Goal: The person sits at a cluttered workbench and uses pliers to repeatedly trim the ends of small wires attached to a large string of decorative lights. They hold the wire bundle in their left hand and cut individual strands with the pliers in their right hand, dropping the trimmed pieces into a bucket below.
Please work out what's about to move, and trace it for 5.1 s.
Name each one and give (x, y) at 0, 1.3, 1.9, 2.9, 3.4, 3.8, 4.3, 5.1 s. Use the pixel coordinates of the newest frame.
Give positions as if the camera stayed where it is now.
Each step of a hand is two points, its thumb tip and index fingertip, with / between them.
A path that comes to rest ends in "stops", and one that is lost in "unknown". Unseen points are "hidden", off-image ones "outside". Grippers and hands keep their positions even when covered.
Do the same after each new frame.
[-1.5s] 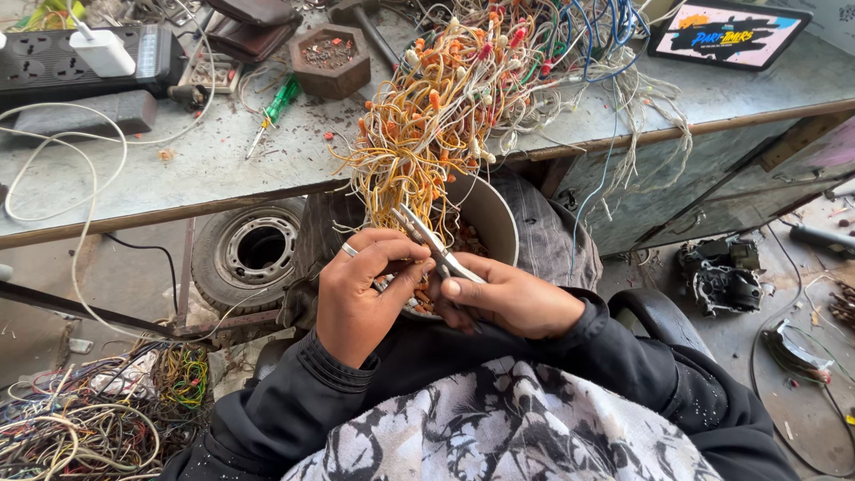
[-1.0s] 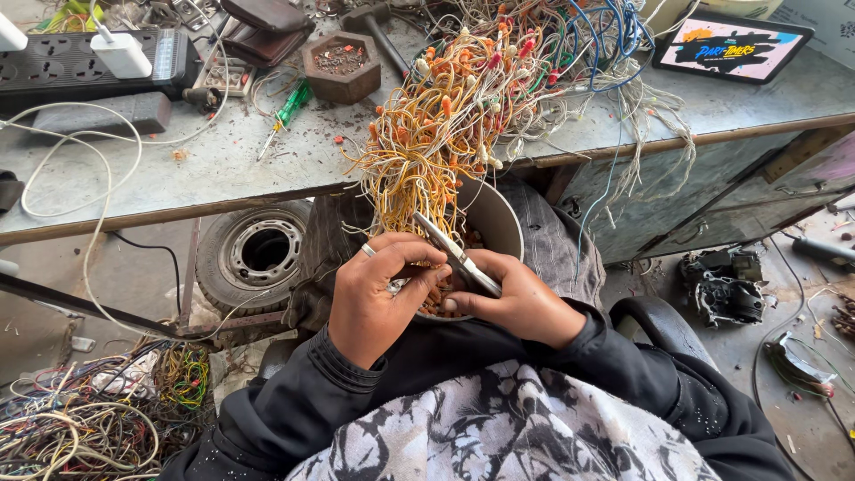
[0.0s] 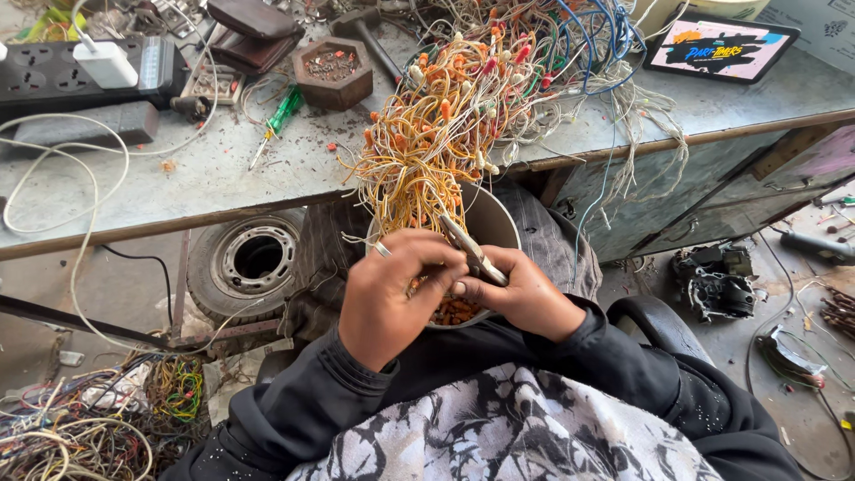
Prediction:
metal pliers: (473, 253) (455, 265) (450, 273) (451, 282) stops
left hand: (454, 269)/(452, 255) (442, 273)/(450, 261) (438, 285)/(443, 276) (434, 291)/(438, 279) stops
right hand: (455, 289)/(448, 273) (487, 279)/(489, 267) (705, 83)/(711, 78) (732, 87)/(731, 61) (710, 91)/(704, 58) (700, 92)/(691, 62) (714, 95)/(707, 64) (748, 92)/(769, 58)

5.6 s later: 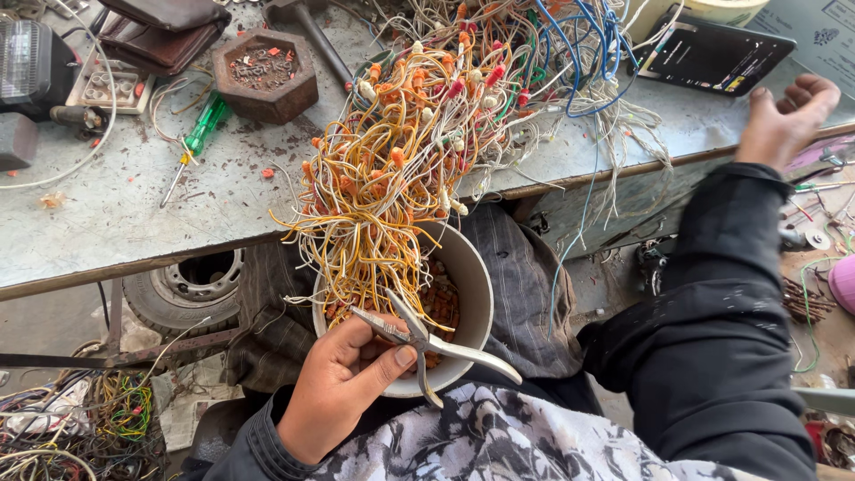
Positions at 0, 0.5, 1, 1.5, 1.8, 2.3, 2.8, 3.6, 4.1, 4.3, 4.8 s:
metal pliers: (419, 341) (414, 346) (404, 354) (403, 348) (400, 345) (400, 345) (407, 343) stops
left hand: (402, 355)/(407, 338) (398, 362)/(403, 340) (388, 368)/(390, 346) (385, 364)/(385, 335) (383, 359)/(384, 334) (384, 357)/(387, 333) (392, 355)/(393, 338) stops
right hand: (765, 88)/(809, 66) (756, 89)/(769, 78) (762, 76)/(773, 72) (771, 75)/(787, 74) (770, 85)/(791, 85) (736, 112)/(722, 103) (691, 111)/(673, 99) (675, 117)/(656, 103) (692, 112)/(679, 89) (692, 109)/(682, 85) (679, 113)/(661, 94)

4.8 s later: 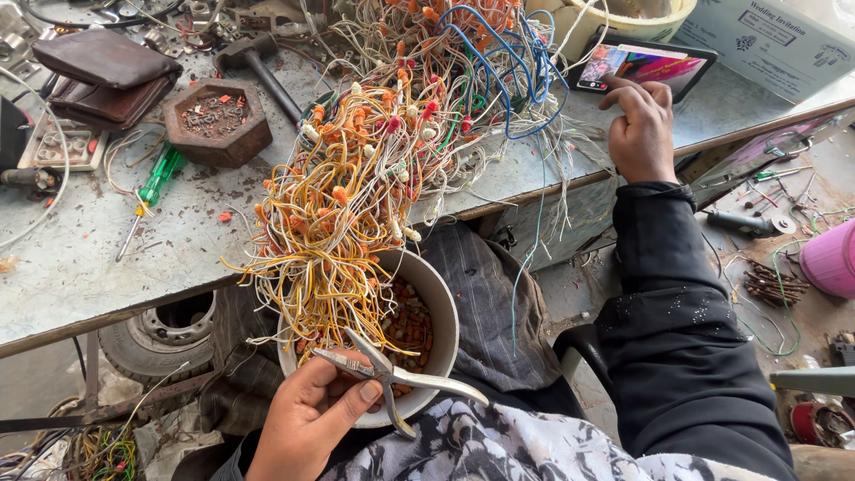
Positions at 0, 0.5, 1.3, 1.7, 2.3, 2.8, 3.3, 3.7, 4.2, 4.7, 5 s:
metal pliers: (385, 373) (384, 375) (386, 375) (390, 389) (393, 405) (467, 369) (469, 376) (454, 388) (433, 394) (404, 419) (391, 422)
tangled bundle of orange and yellow string-light wires: (346, 192) (346, 192) (346, 192) (346, 192) (346, 192) (366, 226) (367, 221) (361, 212) (371, 193) (360, 213) (365, 220)
left hand: (368, 388)/(372, 369) (367, 391)/(372, 370) (369, 391)/(377, 372) (368, 406)/(378, 384) (368, 420)/(384, 398) (360, 394)/(360, 373) (355, 348)/(364, 323) (334, 348)/(341, 318) (342, 320)/(348, 309) (292, 382)/(286, 364) (320, 402)/(301, 393)
right hand: (626, 123)/(606, 107) (631, 119)/(611, 105) (652, 122)/(627, 107) (519, 326)/(484, 318) (467, 409)/(406, 463) (509, 411)/(469, 436) (508, 414)/(470, 440) (489, 426)/(454, 453) (473, 427)/(436, 453) (463, 455)/(409, 463) (439, 455)/outside

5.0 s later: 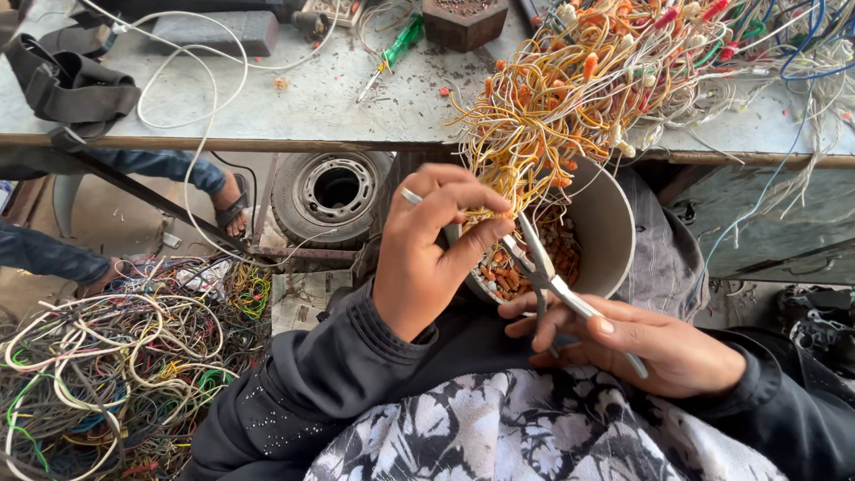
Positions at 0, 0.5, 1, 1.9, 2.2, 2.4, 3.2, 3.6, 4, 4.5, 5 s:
metal pliers: (548, 278) (549, 275) (552, 269) (558, 273) (574, 276) (595, 272) (666, 257) (661, 254) (575, 286) (555, 277) (556, 279)
tangled bundle of orange and yellow string-light wires: (568, 83) (568, 83) (562, 79) (552, 71) (564, 79) (576, 85) (557, 89) (558, 83) (572, 74) (571, 87) (561, 91)
left hand: (508, 222)/(497, 204) (524, 271)/(523, 254) (526, 272)/(526, 255) (542, 283)/(543, 264) (544, 273)/(543, 257) (520, 251)/(515, 238) (595, 214)/(602, 200) (574, 194)/(571, 191) (547, 202)/(551, 181) (545, 278)/(545, 258) (545, 287)/(544, 268)
right hand: (599, 314)/(543, 346) (596, 319)/(534, 308) (600, 301)/(540, 323) (572, 313)/(555, 323) (582, 320)/(572, 327) (603, 316)/(591, 289) (684, 293)/(652, 277) (681, 289)/(648, 268) (604, 313)/(555, 297) (583, 312)/(533, 286) (586, 298)/(545, 306)

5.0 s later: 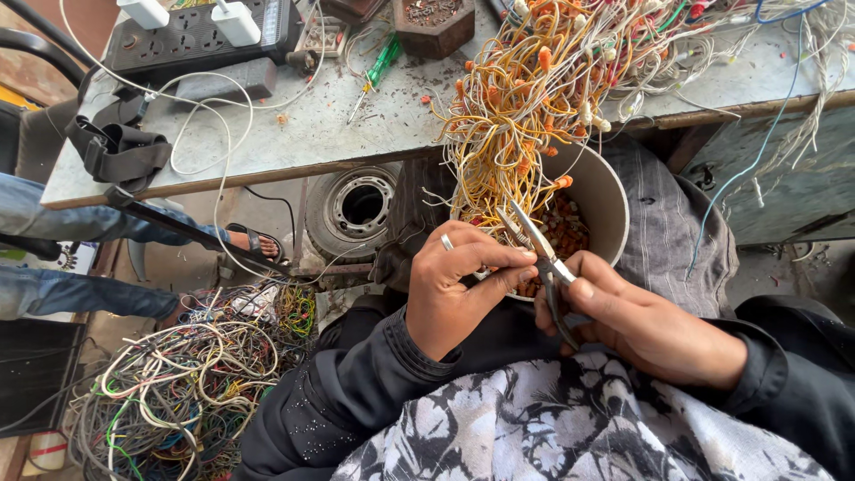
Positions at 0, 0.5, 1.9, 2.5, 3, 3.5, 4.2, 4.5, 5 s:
metal pliers: (549, 265) (557, 270) (612, 252) (596, 260) (576, 258) (558, 269) (557, 255) (559, 250) (544, 252)
tangled bundle of orange and yellow string-light wires: (529, 80) (523, 79) (537, 60) (535, 62) (513, 52) (510, 60) (507, 62) (514, 57) (506, 47)
left hand: (532, 273)/(525, 255) (535, 279)/(534, 263) (561, 181)/(560, 175) (568, 208)/(544, 188) (507, 188)/(504, 170) (502, 230)/(504, 212) (522, 272)/(538, 254) (520, 271)/(543, 256) (515, 268)/(537, 248)
right hand: (579, 278)/(544, 292) (561, 300)/(558, 310) (634, 280)/(582, 257) (619, 288)/(581, 276) (599, 287)/(548, 268) (577, 303)/(547, 278) (573, 293)/(548, 257) (572, 294)/(546, 256) (549, 286)/(531, 289)

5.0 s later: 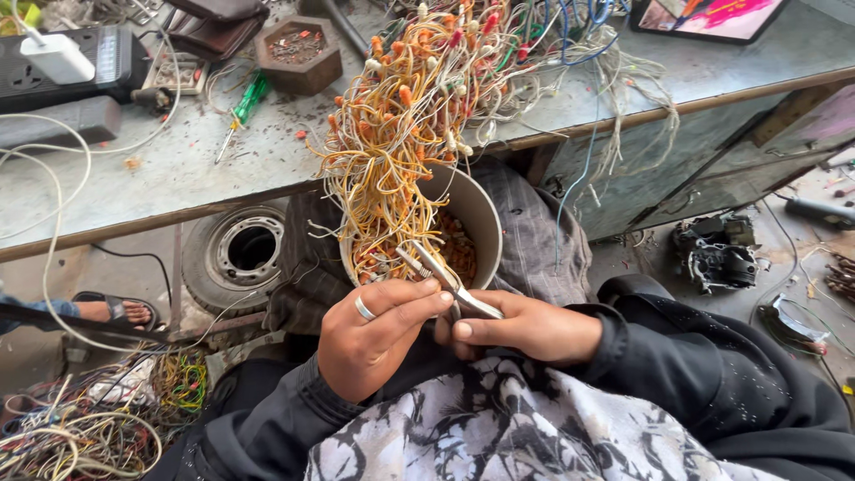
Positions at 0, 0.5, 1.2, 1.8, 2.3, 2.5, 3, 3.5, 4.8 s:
metal pliers: (454, 294) (457, 288) (477, 258) (479, 260) (480, 259) (480, 259) (485, 260) (502, 262) (470, 274)
left hand: (427, 313)/(444, 294) (430, 305)/(441, 290) (420, 287)/(416, 272) (407, 289)/(417, 281) (430, 290)/(427, 280) (424, 292)/(428, 278) (431, 300)/(434, 287) (402, 230)/(406, 214) (398, 209)/(395, 188)
right hand: (461, 326)/(445, 330) (455, 328)/(455, 332) (484, 285)/(467, 272) (495, 287)/(480, 277) (500, 283)/(476, 272) (500, 284)/(478, 273) (512, 289)/(494, 284) (522, 288)/(507, 285) (499, 316)/(478, 293)

